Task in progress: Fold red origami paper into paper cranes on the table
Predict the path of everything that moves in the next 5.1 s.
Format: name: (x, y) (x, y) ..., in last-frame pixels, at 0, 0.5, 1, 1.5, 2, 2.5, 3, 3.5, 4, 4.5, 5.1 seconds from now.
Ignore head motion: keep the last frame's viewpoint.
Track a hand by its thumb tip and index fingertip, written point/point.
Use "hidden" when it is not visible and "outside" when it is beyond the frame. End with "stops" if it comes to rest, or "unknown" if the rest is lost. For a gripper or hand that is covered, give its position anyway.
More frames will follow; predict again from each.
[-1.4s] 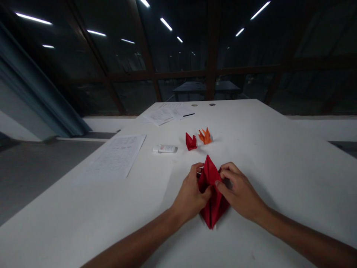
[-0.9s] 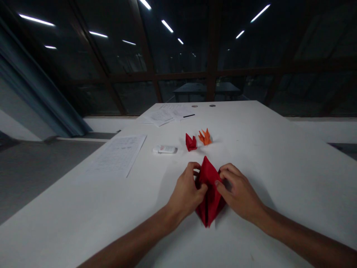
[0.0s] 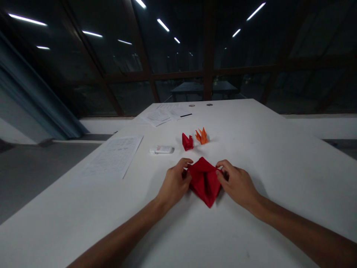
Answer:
red origami paper sheet: (205, 181) (206, 177) (207, 179) (209, 182) (206, 180) (210, 178) (211, 174) (207, 173) (209, 163) (204, 166) (204, 170)
left hand: (188, 174)/(194, 165) (196, 172)/(195, 172) (195, 182)/(202, 178) (208, 201)/(208, 178) (194, 170)/(192, 177) (188, 164)/(188, 166) (204, 186)/(187, 155) (177, 158)/(179, 157) (200, 196)/(192, 156) (183, 165)/(177, 151) (201, 192)/(206, 175)
right hand: (218, 172)/(215, 169) (219, 165)/(214, 166) (219, 176)/(215, 176) (218, 174)/(214, 175) (214, 174)/(211, 167) (216, 172)/(214, 168) (223, 164)/(224, 158) (225, 164)/(224, 160) (229, 160)/(229, 159) (228, 157)/(225, 164) (220, 190)/(208, 172)

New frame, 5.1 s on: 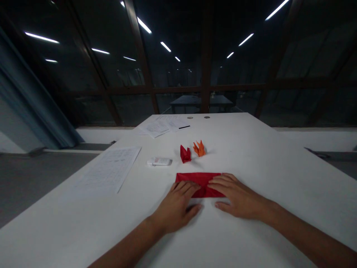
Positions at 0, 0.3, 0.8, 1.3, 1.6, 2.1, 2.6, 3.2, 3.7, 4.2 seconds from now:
red origami paper sheet: (202, 185) (200, 190) (204, 193) (202, 197) (201, 181) (191, 195) (198, 188) (201, 182) (210, 189) (208, 200)
left hand: (200, 209)/(204, 190) (197, 207)/(200, 193) (201, 205)/(204, 200) (203, 212)/(203, 202) (189, 185)/(193, 189) (183, 181)/(182, 176) (194, 196)/(195, 188) (195, 188)/(195, 188) (201, 193)/(195, 180) (202, 193)/(202, 192)
right hand: (218, 206)/(206, 187) (223, 207)/(207, 193) (214, 194)/(207, 182) (213, 201)/(204, 192) (222, 178)/(220, 166) (216, 201)/(198, 203) (214, 203)/(204, 202) (215, 195)/(212, 193) (214, 190)/(218, 183) (210, 193)/(208, 185)

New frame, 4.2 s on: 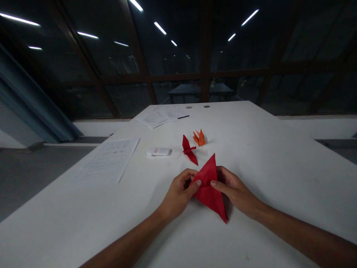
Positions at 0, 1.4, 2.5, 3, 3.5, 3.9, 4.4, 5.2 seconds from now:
red origami paper sheet: (209, 187) (208, 187) (205, 190) (206, 194) (209, 194) (207, 192) (207, 180) (207, 189)
left hand: (202, 181)/(202, 180) (198, 176)/(194, 173) (198, 180)/(196, 167) (200, 182)/(201, 185) (204, 187)/(199, 177) (195, 189)/(197, 172) (188, 179)/(197, 177) (201, 186)/(194, 171)
right hand: (211, 181)/(208, 173) (211, 176)/(205, 177) (211, 179)/(208, 187) (208, 184)/(206, 185) (208, 188)/(207, 186) (217, 181)/(213, 178) (222, 174)/(215, 171) (212, 177)/(211, 180)

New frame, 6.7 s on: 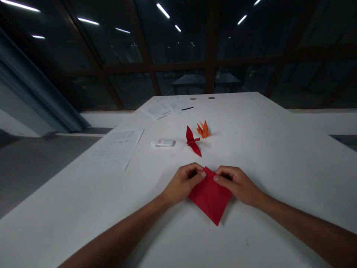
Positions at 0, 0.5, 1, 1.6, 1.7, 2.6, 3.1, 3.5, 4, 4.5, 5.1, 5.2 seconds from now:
red origami paper sheet: (211, 196) (212, 206) (207, 179) (205, 169) (205, 170) (206, 180) (208, 191) (207, 187) (204, 184) (206, 185) (200, 183) (201, 185)
left hand: (207, 173)/(206, 177) (209, 177)/(210, 181) (201, 165)/(201, 164) (200, 165)/(200, 156) (200, 164)/(200, 157) (202, 172)/(203, 166) (201, 182)/(206, 180) (196, 177)/(198, 167) (196, 175)/(198, 172) (196, 185)/(205, 180) (199, 181)/(202, 168) (198, 180)/(201, 164)
right hand: (214, 176)/(217, 184) (212, 181)/(217, 191) (214, 171)/(220, 180) (223, 163)/(220, 155) (221, 165)/(218, 160) (224, 181)/(213, 180) (215, 188)/(209, 184) (214, 187)/(207, 177) (209, 189)/(206, 180) (213, 191)/(205, 181) (205, 197)/(201, 193) (205, 198)/(200, 194)

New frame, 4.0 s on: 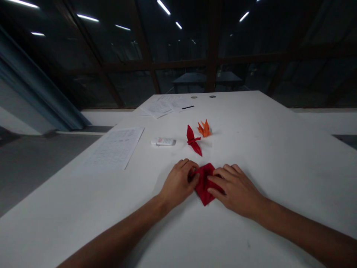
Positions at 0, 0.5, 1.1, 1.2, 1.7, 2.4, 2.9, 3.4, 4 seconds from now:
red origami paper sheet: (205, 184) (207, 185) (202, 183) (202, 185) (202, 190) (206, 197) (207, 196) (208, 198) (204, 192)
left hand: (197, 175)/(200, 172) (197, 185)/(207, 180) (200, 180)/(203, 167) (199, 180)/(202, 164) (197, 181)/(205, 164) (202, 189)/(205, 187) (204, 199)/(203, 187) (204, 200)/(205, 187) (199, 175)/(206, 172)
right hand: (210, 189)/(207, 180) (214, 191)/(206, 181) (206, 197)/(202, 193) (206, 198)/(201, 194) (207, 202)/(200, 195) (207, 200)/(205, 192) (206, 213)/(203, 190) (206, 219)/(200, 188) (207, 198)/(203, 179)

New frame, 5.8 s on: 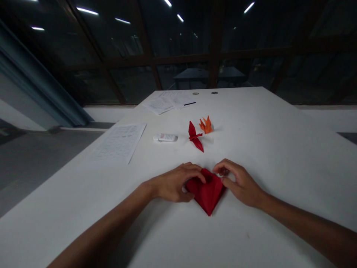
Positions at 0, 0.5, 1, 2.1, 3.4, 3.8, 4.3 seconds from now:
red origami paper sheet: (208, 191) (205, 190) (209, 186) (202, 189) (203, 186) (201, 185) (205, 195)
left hand: (192, 197)/(208, 186) (196, 186)/(201, 189) (198, 179)/(200, 177) (202, 164)/(197, 171) (198, 171)/(198, 152) (199, 167)/(198, 154) (200, 168)/(199, 158)
right hand: (222, 178)/(214, 175) (221, 183)/(215, 184) (217, 175)/(214, 170) (207, 190)/(201, 182) (212, 196)/(208, 195) (206, 202)/(201, 192) (214, 182)/(213, 177)

